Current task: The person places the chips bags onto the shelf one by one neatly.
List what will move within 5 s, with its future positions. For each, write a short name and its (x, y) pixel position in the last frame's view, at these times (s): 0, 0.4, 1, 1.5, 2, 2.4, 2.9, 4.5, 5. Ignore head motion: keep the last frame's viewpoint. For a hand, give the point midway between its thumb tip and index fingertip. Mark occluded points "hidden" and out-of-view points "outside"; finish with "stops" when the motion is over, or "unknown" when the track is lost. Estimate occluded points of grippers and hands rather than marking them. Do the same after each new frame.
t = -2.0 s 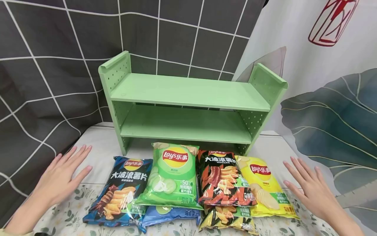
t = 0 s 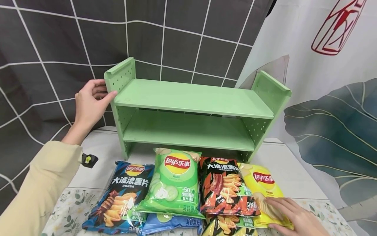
yellow Lay's chips bag: (266, 194) (266, 194) (264, 193) (267, 192) (269, 189) (270, 188) (276, 186) hidden (241, 132)
right hand: (268, 215) (267, 218) (269, 215) (271, 213) (283, 204) (290, 202) (300, 201) unknown

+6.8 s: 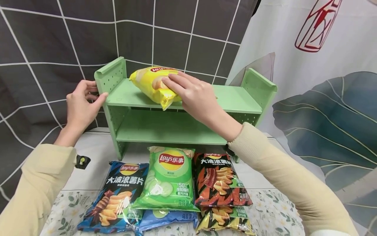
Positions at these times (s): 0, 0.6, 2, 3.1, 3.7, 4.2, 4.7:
yellow Lay's chips bag: (158, 84) (151, 87) (144, 83) (136, 82) stops
right hand: (172, 81) (160, 83) (142, 97) (133, 98) (153, 102) (170, 123) (187, 144)

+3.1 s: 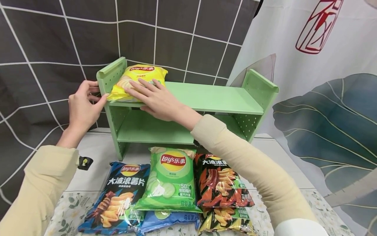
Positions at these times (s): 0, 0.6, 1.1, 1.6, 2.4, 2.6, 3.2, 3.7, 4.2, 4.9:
right hand: (135, 99) (155, 103) (172, 124) (190, 145) (214, 175) (218, 185) (220, 197) (223, 198) (223, 189) (228, 181)

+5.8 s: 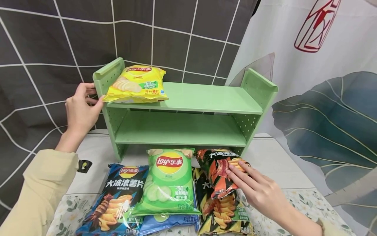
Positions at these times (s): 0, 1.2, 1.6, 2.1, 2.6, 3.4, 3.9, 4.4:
red and black Lay's chips bag: (224, 170) (241, 140) (231, 118) (226, 102) (211, 99) (199, 96) (197, 96) (196, 94)
right hand: (238, 177) (266, 155) (254, 128) (244, 110) (227, 104) (208, 100) (207, 102) (205, 100)

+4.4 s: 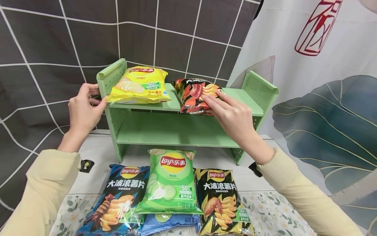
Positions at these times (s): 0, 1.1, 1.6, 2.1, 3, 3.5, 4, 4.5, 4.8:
red and black Lay's chips bag: (199, 95) (193, 88) stops
right hand: (208, 102) (198, 93) (192, 93) (190, 95) (193, 112) (197, 137) (207, 166) (214, 200) (220, 210)

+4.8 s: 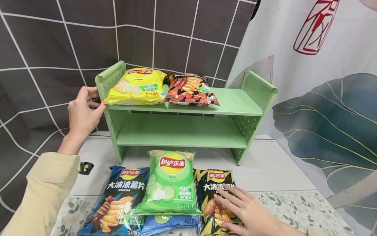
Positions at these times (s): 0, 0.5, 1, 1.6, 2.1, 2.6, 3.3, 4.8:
black and gold Lay's chips bag: (221, 202) (221, 202) (219, 195) (219, 193) (219, 188) (219, 183) (226, 177) (259, 124)
right hand: (219, 211) (221, 219) (220, 208) (220, 211) (220, 199) (233, 187) (244, 182) (298, 136)

